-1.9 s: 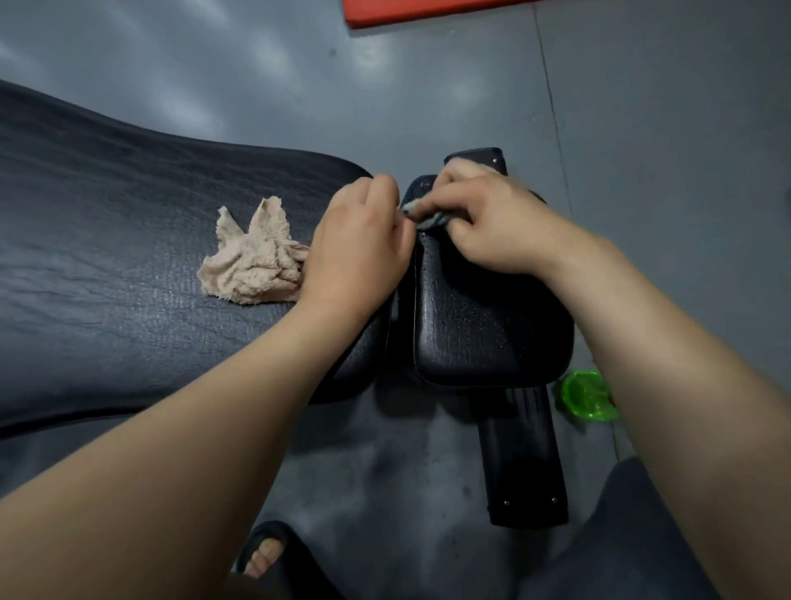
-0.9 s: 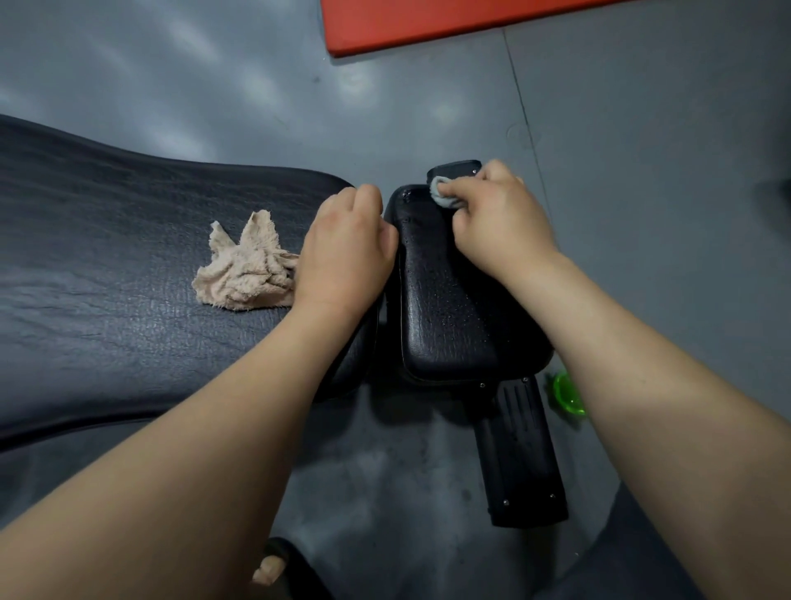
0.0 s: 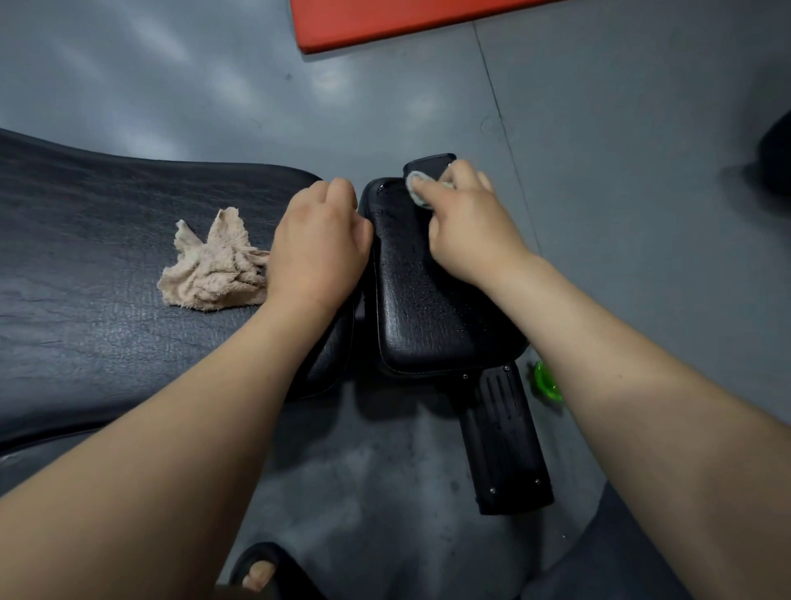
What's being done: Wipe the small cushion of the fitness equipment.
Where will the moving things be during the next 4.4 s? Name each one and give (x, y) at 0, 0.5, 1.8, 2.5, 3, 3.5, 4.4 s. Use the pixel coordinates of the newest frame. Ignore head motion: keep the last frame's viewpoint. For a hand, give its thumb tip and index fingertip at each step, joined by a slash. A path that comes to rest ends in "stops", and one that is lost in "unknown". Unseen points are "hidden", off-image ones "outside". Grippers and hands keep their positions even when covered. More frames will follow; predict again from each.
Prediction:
small blue-gray cloth: (419, 189) (493, 206) (464, 207) (405, 253) (391, 196) (382, 225) (393, 318)
left hand: (349, 213)/(340, 214) (348, 211)/(339, 212) (352, 211)/(343, 212) (351, 211)/(343, 209) (342, 226)/(334, 218) (333, 231)/(329, 224) (332, 231)/(327, 219)
right hand: (443, 212)/(416, 187) (508, 225)/(477, 202) (480, 215)/(466, 195) (419, 255)/(377, 248) (411, 204)/(379, 187) (406, 226)/(365, 219) (403, 324)/(362, 319)

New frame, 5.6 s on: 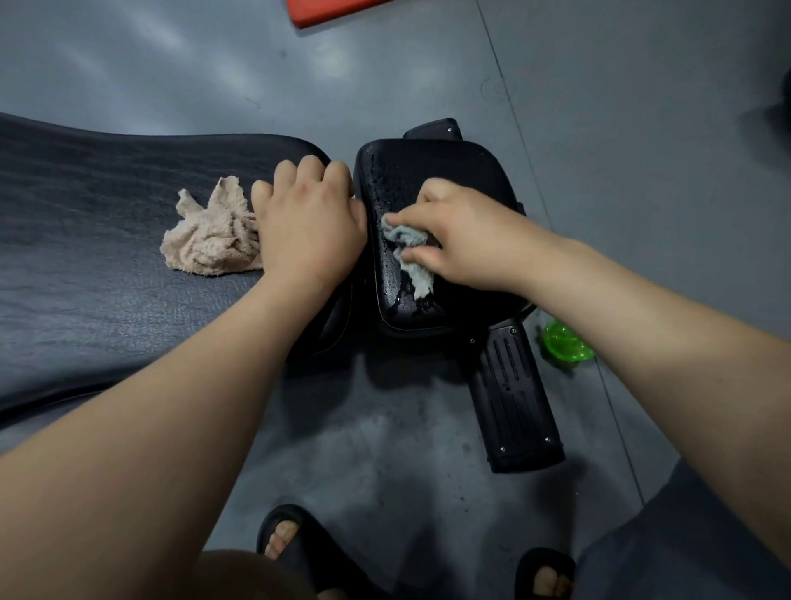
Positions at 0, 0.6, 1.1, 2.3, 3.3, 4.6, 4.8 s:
small blue-gray cloth: (410, 251) (432, 200) (424, 180) (483, 166) (463, 298) (432, 306) (522, 273)
right hand: (401, 254)/(385, 213) (421, 211)/(430, 195) (438, 187)/(420, 166) (489, 166)/(493, 166) (442, 255)/(490, 284) (465, 306)/(421, 314) (551, 269)/(515, 284)

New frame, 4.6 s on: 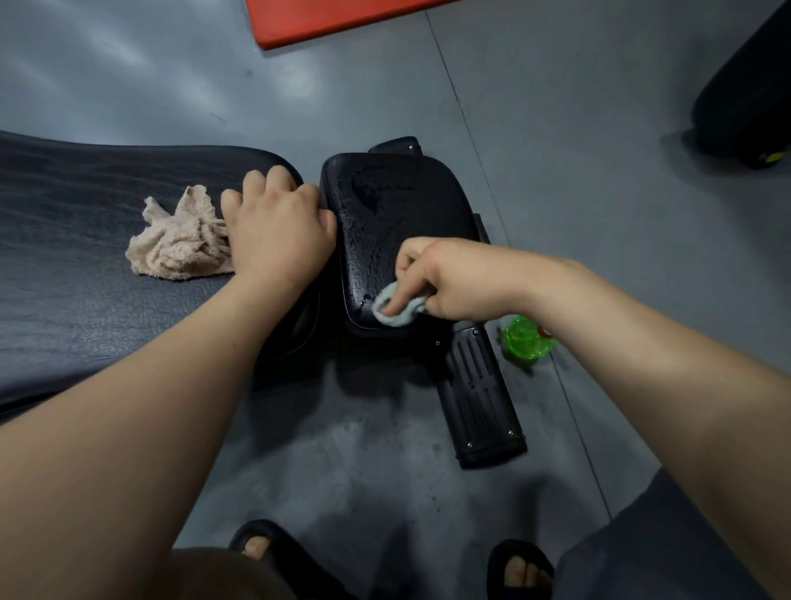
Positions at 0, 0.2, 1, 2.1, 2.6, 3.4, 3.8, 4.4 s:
small blue-gray cloth: (397, 307) (479, 275) (478, 358) stops
beige cloth: (180, 240) (180, 240) (180, 240) (223, 206) (290, 185) (397, 130) (346, 129) (329, 168)
left hand: (313, 209)/(302, 212) (311, 210)/(301, 211) (326, 225)/(309, 217) (182, 202)/(187, 194) (254, 135)/(257, 164) (307, 183)/(310, 184) (307, 210)/(305, 206) (310, 212)/(306, 206)
right hand: (426, 303)/(386, 312) (502, 269)/(471, 283) (519, 351)/(517, 350) (263, 207)/(239, 193) (314, 180)/(316, 160) (402, 103)/(413, 102) (361, 137)/(339, 110) (334, 154)/(321, 156)

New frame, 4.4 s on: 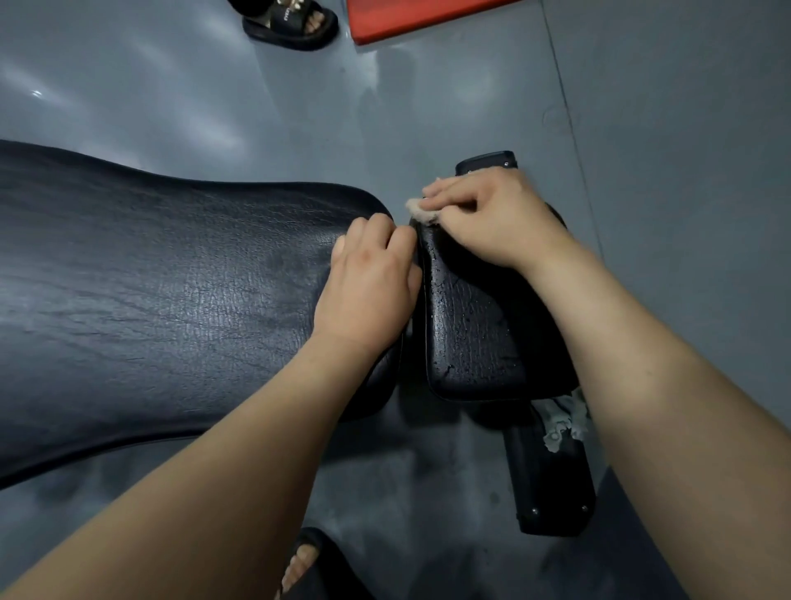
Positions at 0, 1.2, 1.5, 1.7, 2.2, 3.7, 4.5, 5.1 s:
beige cloth: (423, 212) (470, 207) (465, 205) (456, 201) (430, 229) (413, 266) (423, 273) (418, 249)
left hand: (399, 264)/(395, 256) (402, 256)/(403, 251) (396, 184)/(405, 175) (398, 185)/(402, 182) (397, 185)/(399, 184) (380, 184)/(393, 181) (398, 184)/(396, 187) (399, 194)/(397, 199)
right hand: (433, 206)/(417, 203) (485, 230)/(468, 211) (466, 223)/(454, 207) (454, 218)/(446, 197) (425, 233)/(424, 226) (412, 283)/(413, 291) (425, 293)/(410, 298) (423, 259)/(424, 255)

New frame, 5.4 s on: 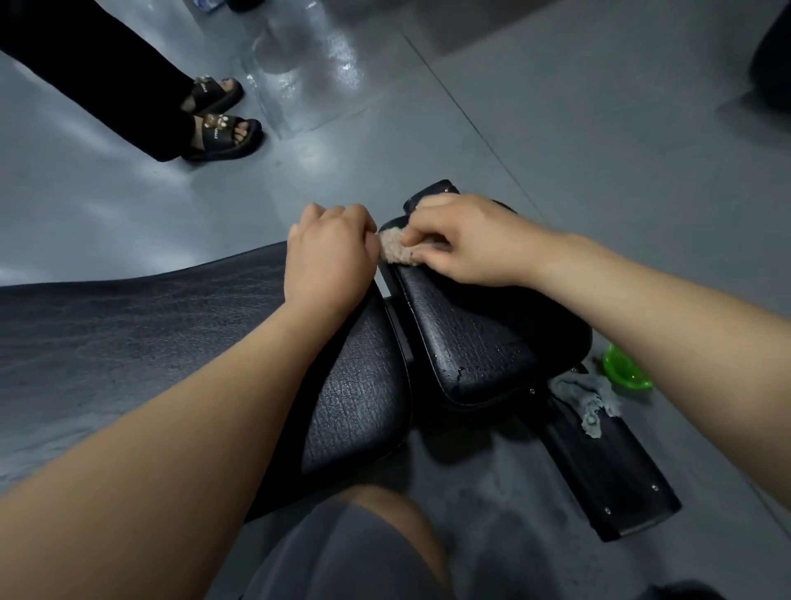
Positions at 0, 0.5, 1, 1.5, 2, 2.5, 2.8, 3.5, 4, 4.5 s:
beige cloth: (399, 246) (411, 249) (472, 202) (529, 216) (569, 257) (550, 249) (529, 232) (497, 249) (477, 276) (460, 328)
left hand: (363, 229)/(364, 232) (363, 230)/(365, 227) (388, 216)/(371, 233) (403, 222)/(398, 216) stops
right hand: (420, 253)/(415, 247) (419, 255)/(399, 238) (480, 206)/(484, 216) (515, 198)/(542, 227) (557, 250)/(560, 261) (537, 244)/(569, 253) (525, 236)/(522, 229) (506, 258)/(502, 261) (491, 286)/(480, 288) (481, 336)/(457, 336)

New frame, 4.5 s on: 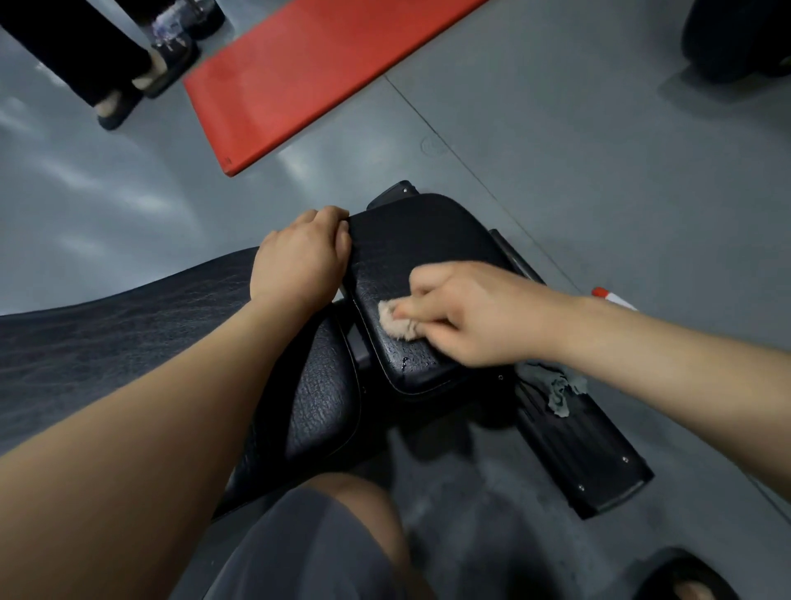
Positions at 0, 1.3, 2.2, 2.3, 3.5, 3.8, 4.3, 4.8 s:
beige cloth: (398, 319) (417, 354) (515, 291) (493, 313) (416, 195) (437, 188) (528, 282) (532, 317)
left hand: (341, 221)/(340, 214) (335, 229)/(330, 221) (406, 247)/(401, 247) stops
right hand: (416, 325)/(398, 328) (444, 358)/(407, 349) (542, 298)/(519, 279) (519, 321)/(496, 304) (430, 198)/(411, 190) (446, 188)/(430, 186) (532, 279)/(528, 291) (548, 336)/(546, 303)

